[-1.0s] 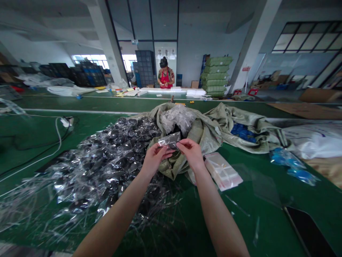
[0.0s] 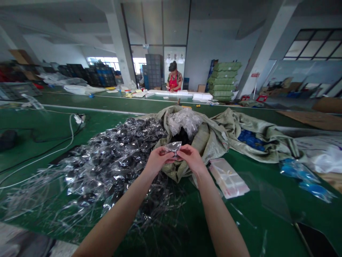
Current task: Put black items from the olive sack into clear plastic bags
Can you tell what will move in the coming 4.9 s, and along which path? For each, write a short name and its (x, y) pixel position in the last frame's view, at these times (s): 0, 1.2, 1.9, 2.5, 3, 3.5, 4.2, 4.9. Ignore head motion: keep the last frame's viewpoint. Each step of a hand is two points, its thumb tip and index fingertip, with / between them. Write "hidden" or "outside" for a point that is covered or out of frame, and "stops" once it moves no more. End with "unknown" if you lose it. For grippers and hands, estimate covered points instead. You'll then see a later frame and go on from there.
clear plastic bag: hidden hidden (205, 175) (194, 177) (182, 171) (186, 174) (180, 179) (182, 170)
left hand: (175, 154)/(171, 152) (189, 145)/(184, 143) (178, 157)/(178, 155) (187, 163)/(188, 163) (176, 159)/(176, 161) (173, 171)/(172, 158) (176, 181)/(173, 183) (178, 163)/(175, 171)
right hand: (177, 152)/(179, 150) (199, 183)/(202, 182) (210, 170)/(207, 171) (203, 171)/(197, 172) (188, 171)/(190, 175) (190, 171)/(192, 175) (187, 176)/(187, 173) (189, 168)/(187, 166)

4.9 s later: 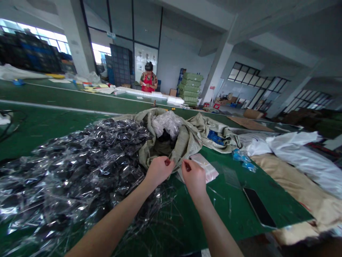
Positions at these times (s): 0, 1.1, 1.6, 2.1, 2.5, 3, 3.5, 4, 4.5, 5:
clear plastic bag: (178, 166) (163, 149) (154, 154) (167, 157) hidden hidden hidden (169, 165) (170, 168) (171, 164)
round black item: hidden hidden (163, 147) (183, 159) (173, 154) (159, 165) (167, 163) (177, 166) (178, 168) (176, 161)
left hand: (174, 160)/(171, 167) (153, 151)/(152, 156) (150, 152)/(149, 157) (171, 161)/(168, 163) (170, 165)/(168, 168) unknown
right hand: (184, 163)/(182, 162) (171, 147)/(170, 147) (162, 148)/(163, 145) (187, 157)/(182, 159) (174, 146)/(170, 157) (158, 155)/(155, 158) (171, 159)/(168, 159) (176, 168)/(178, 162) (175, 172)/(177, 163) (173, 166)/(176, 158)

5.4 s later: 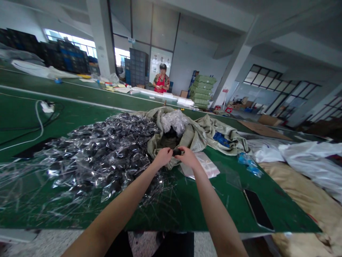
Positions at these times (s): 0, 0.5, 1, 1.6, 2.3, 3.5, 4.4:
clear plastic bag: (174, 153) (174, 154) (174, 154) (174, 151) (175, 151) (173, 144) (179, 145)
right hand: (177, 156)/(177, 150) (176, 157)/(176, 150) (176, 158)/(175, 151) (179, 148)/(177, 148) (182, 146)/(180, 149) (178, 140)/(177, 142) (182, 136)/(180, 138)

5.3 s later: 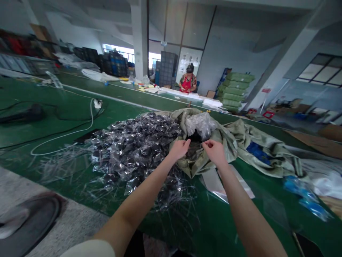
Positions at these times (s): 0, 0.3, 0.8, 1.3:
clear plastic bag: (196, 148) (198, 159) (195, 154) (193, 154)
round black item: (194, 154) (196, 164) (191, 160) (190, 161)
left hand: (190, 143)/(190, 150) (192, 158)/(194, 154) (190, 152)/(193, 155) (188, 152)/(189, 155)
right hand: (204, 144)/(203, 147) (202, 146)/(202, 149) (209, 149)/(205, 152) (200, 159)/(199, 158)

